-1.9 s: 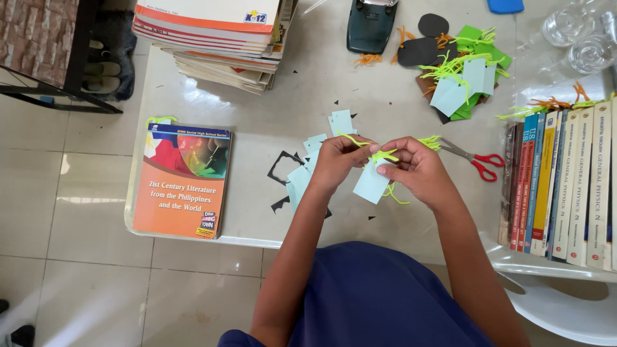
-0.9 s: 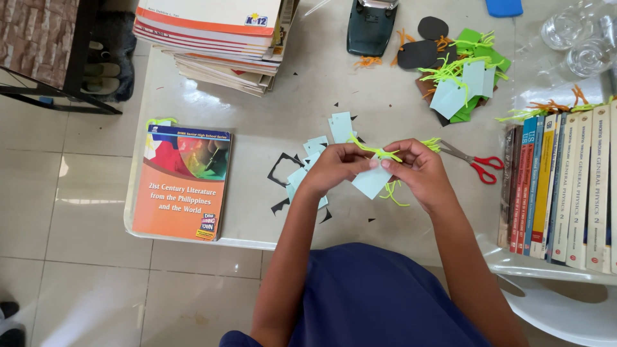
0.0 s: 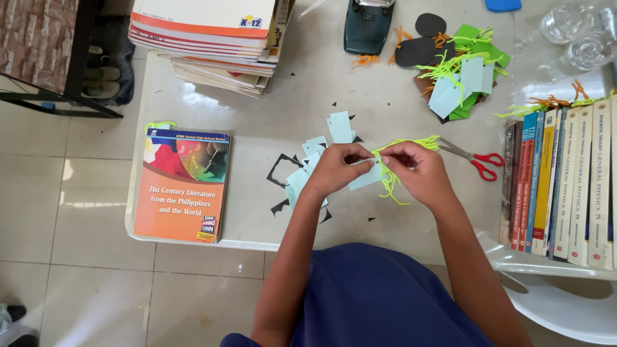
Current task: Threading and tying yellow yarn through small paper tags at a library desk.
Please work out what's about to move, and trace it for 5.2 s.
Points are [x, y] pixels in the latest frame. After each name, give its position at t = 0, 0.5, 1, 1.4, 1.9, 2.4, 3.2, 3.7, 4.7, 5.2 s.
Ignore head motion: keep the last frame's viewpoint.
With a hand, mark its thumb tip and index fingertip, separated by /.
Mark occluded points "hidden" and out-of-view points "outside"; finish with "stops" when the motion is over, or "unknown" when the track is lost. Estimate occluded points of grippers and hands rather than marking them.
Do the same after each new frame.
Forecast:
light blue paper tag with yellow yarn: [366, 176] [366, 173] [364, 178] [366, 178] [367, 177] [378, 172] [421, 159] [454, 126] [471, 77] [471, 77]
left hand: [372, 165]/[370, 161] [374, 158]/[371, 157] [377, 155]/[377, 152] [377, 156]/[376, 153] [379, 156]/[378, 154] [382, 148]/[383, 144] [415, 136]/[415, 139] [444, 128]/[441, 129] [414, 148]/[414, 129] [428, 162]/[423, 129]
right hand: [385, 160]/[384, 155] [382, 164]/[391, 151] [380, 160]/[380, 155] [395, 154]/[397, 151] [405, 149]/[408, 146] [395, 155]/[392, 158] [432, 135]/[430, 136] [461, 124]/[472, 116] [435, 142]/[437, 136] [464, 122]/[460, 120]

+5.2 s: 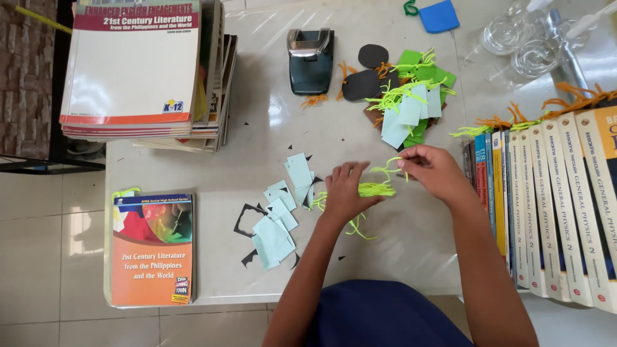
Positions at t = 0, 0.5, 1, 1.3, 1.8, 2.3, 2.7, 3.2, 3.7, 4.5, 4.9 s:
yellow yarn strand: [389, 168] [388, 171] [374, 169] [371, 173] [375, 179] [375, 179] [373, 183] [373, 186] [369, 187] [355, 192] [341, 194]
left hand: [376, 201]/[368, 168] [381, 179]/[380, 175] [376, 179]/[377, 175] [382, 187]/[380, 182] [367, 183]/[371, 178] [370, 182]/[371, 179] [370, 186]/[372, 183] [367, 185]/[373, 182] [368, 182]/[371, 184] [354, 192]/[352, 188] [333, 187]/[330, 185]
right hand: [400, 163]/[398, 160] [407, 156]/[400, 149] [380, 178]/[379, 171] [379, 176]/[376, 172] [379, 181]/[389, 178] [380, 184]/[381, 172] [376, 187]/[378, 180] [375, 190]/[375, 182] [374, 190]/[375, 183] [363, 187]/[357, 201] [356, 202]/[354, 212]

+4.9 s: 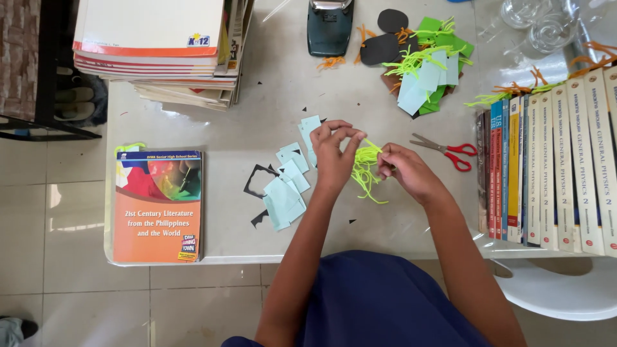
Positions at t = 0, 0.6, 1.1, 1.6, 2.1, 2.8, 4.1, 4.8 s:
light blue paper tag: hidden hidden hidden hidden hidden [285, 197] [291, 178] [302, 178]
yellow yarn strand: [371, 146] [346, 141] [338, 142] [330, 143] [316, 145] [300, 181] [299, 169] [300, 166]
yellow yarn strand: [382, 160] [391, 175] stops
left hand: [365, 137]/[361, 136] [345, 141]/[341, 139] [337, 140]/[332, 139] [326, 144]/[326, 130] [311, 144]/[309, 147] [283, 196]/[266, 187] [286, 174]/[283, 163] [287, 172]/[292, 164]
right hand: [386, 155]/[383, 165] [386, 158]/[378, 151] [344, 142]/[342, 147] [340, 144]/[338, 149] [320, 149]/[320, 147] [291, 185]/[293, 183] [293, 172]/[297, 167] [301, 165]/[306, 156]

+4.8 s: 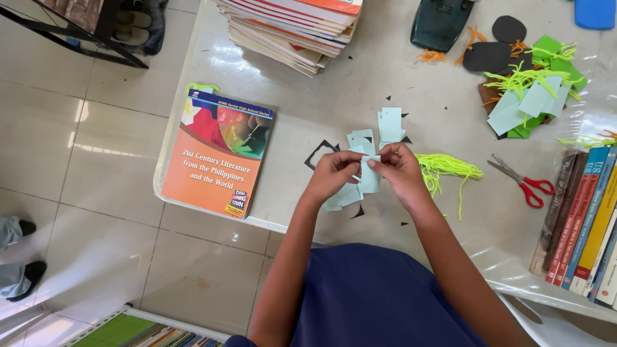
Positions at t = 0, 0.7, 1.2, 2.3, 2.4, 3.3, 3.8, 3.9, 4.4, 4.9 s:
light blue paper tag: [369, 174] [367, 178] [374, 176] [381, 172] [380, 172] [382, 170] [375, 182] stops
yellow yarn strand: [372, 162] [367, 163] [374, 162] [381, 165] [382, 164] [388, 170] [385, 173] [389, 165] [389, 163] [391, 160]
left hand: [357, 165]/[362, 157] [359, 154]/[359, 151] [359, 150]/[352, 163] [380, 149]/[383, 149] [380, 146]/[385, 148] [390, 155]/[393, 150] [391, 170]/[393, 167] [390, 166]/[391, 165] [391, 159]/[392, 159] [392, 156]/[394, 153]
right hand: [374, 162]/[381, 154] [374, 167]/[373, 167] [380, 168]/[381, 169] [401, 169]/[402, 169] [400, 169]/[402, 169] [408, 167]/[403, 159] [404, 164]/[400, 156] [409, 156]/[403, 145] [402, 165]/[401, 161] [395, 169]/[398, 160]

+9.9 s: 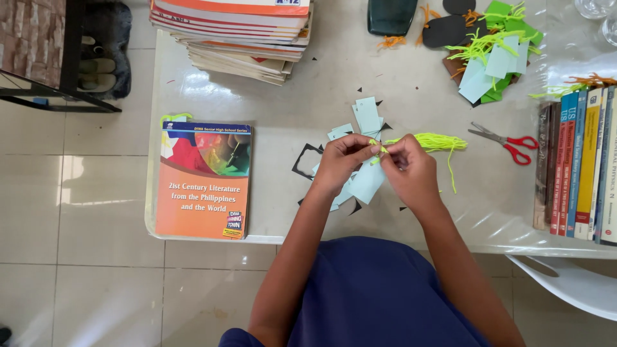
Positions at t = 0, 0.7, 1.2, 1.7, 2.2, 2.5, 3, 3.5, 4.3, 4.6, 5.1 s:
right hand: [383, 155]/[391, 153] [378, 152]/[376, 153] [400, 150]/[395, 153] [397, 150]/[400, 153] [390, 155]/[386, 142] [392, 150]/[391, 142] [398, 141]/[392, 141] [380, 156]/[388, 149] [388, 155]/[389, 156] [398, 148]/[390, 150] [383, 156]/[388, 153]

